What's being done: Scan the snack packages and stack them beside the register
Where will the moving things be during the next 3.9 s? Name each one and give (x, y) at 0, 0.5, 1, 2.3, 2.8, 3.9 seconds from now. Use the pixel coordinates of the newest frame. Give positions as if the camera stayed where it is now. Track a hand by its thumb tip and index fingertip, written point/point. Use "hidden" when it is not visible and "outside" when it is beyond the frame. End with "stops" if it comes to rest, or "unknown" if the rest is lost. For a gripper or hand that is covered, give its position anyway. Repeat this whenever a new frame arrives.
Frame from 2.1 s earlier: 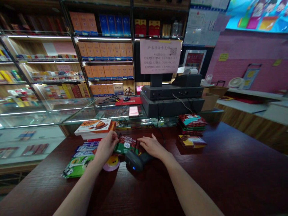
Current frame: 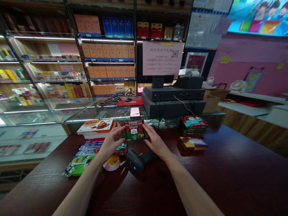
green and brown snack packet: (134, 130) (134, 130) (133, 132) (134, 134) (134, 136) (128, 133)
left hand: (124, 139)/(125, 127) (125, 142)/(126, 126) (126, 141)/(125, 127) (128, 141)/(119, 123) (128, 144)/(126, 123) (122, 139)/(122, 124)
right hand: (147, 139)/(142, 123) (145, 139)/(143, 123) (143, 140)/(142, 131) (145, 132)/(148, 135) (142, 134)/(146, 137) (143, 136)/(140, 131)

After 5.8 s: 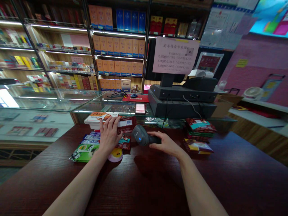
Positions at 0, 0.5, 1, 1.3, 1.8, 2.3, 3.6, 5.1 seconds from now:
green and brown snack packet: (125, 125) (124, 124) (123, 125) (124, 125) (124, 125) (125, 125) (138, 130) (140, 127)
black handheld barcode scanner: (144, 137) (143, 138) (143, 141) (142, 146) (139, 154) stops
left hand: (120, 131)/(119, 117) (119, 131)/(119, 117) (119, 131)/(119, 117) (119, 131)/(119, 117) (120, 131)/(120, 117) (121, 131)/(120, 117) (130, 135)/(132, 120) (126, 129)/(127, 128)
right hand: (150, 146)/(146, 134) (149, 147)/(145, 136) (149, 149)/(144, 137) (149, 157)/(143, 141) (148, 162)/(142, 149) (148, 163)/(142, 149) (148, 132)/(148, 134) (153, 130)/(152, 131)

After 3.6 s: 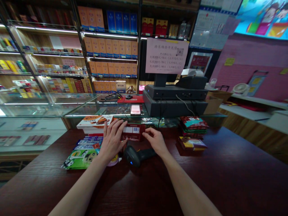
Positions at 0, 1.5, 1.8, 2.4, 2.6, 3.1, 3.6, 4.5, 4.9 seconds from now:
green and brown snack packet: (132, 132) (134, 129) (135, 131) (134, 131) (133, 131) (135, 130) (148, 126) (189, 119) (196, 119)
left hand: (125, 137)/(126, 122) (120, 131)/(121, 130) (120, 132)/(122, 133) (119, 133)/(122, 133) (119, 134)/(122, 134) (121, 134)/(123, 134) (134, 129)/(137, 130) (178, 121)/(179, 122) (185, 120)/(186, 122)
right hand: (143, 133)/(143, 134) (147, 130)/(147, 131) (149, 131)/(146, 130) (146, 135)/(144, 129) (142, 142)/(143, 128) (145, 139)/(144, 128) (158, 136)/(158, 124) (199, 128)/(198, 118) (206, 126)/(204, 116)

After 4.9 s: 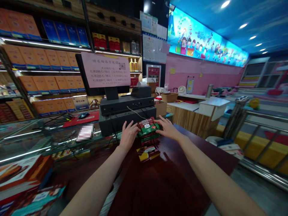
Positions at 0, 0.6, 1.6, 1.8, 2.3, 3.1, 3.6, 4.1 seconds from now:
right hand: (156, 131)/(154, 122) (157, 130)/(154, 122) (156, 133)/(155, 120) (154, 132)/(158, 121) (155, 128)/(157, 123) (159, 127)/(160, 122) (160, 126)/(163, 122) (159, 128)/(160, 121)

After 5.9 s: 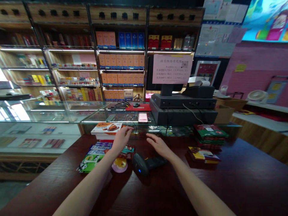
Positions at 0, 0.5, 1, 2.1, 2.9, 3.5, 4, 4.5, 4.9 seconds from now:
teal and brown snack packet: (126, 151) (126, 151) (126, 151) (124, 150) (126, 149) (128, 140) (132, 138) (138, 137) (143, 137)
left hand: (131, 130)/(134, 129) (110, 126)/(111, 126) (110, 133)/(110, 130) (117, 142)/(114, 145) (121, 138)/(120, 142) (119, 133)/(119, 135) (122, 133)/(121, 134) (128, 134)/(125, 131) (130, 135)/(131, 133)
right hand: (147, 139)/(145, 135) (133, 139)/(131, 134) (131, 147)/(131, 145) (136, 148)/(136, 146) (136, 147)/(136, 147) (137, 144)/(136, 143) (143, 147)/(140, 142) (152, 151)/(147, 138) (157, 148)/(152, 137)

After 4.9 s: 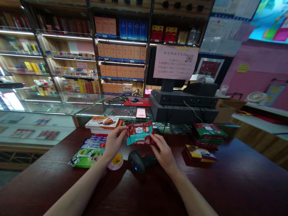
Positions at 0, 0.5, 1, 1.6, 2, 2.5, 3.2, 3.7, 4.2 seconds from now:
teal and brown snack packet: (140, 133) (143, 133) (143, 133) (143, 138) (143, 136) (143, 136) (137, 136) (129, 132) (124, 129)
left hand: (126, 131)/(127, 129) (134, 146)/(133, 129) (131, 144)/(133, 138) (131, 136)/(132, 136) (131, 134)/(132, 128) (135, 145)/(134, 123) (130, 144)/(131, 125) (124, 140)/(123, 123) (120, 137)/(118, 122)
right hand: (154, 145)/(150, 133) (156, 143)/(153, 133) (155, 143)/(152, 134) (155, 141)/(154, 142) (155, 135)/(155, 137) (154, 132)/(153, 134) (151, 133)/(149, 131) (151, 146)/(148, 138) (151, 168)/(142, 152)

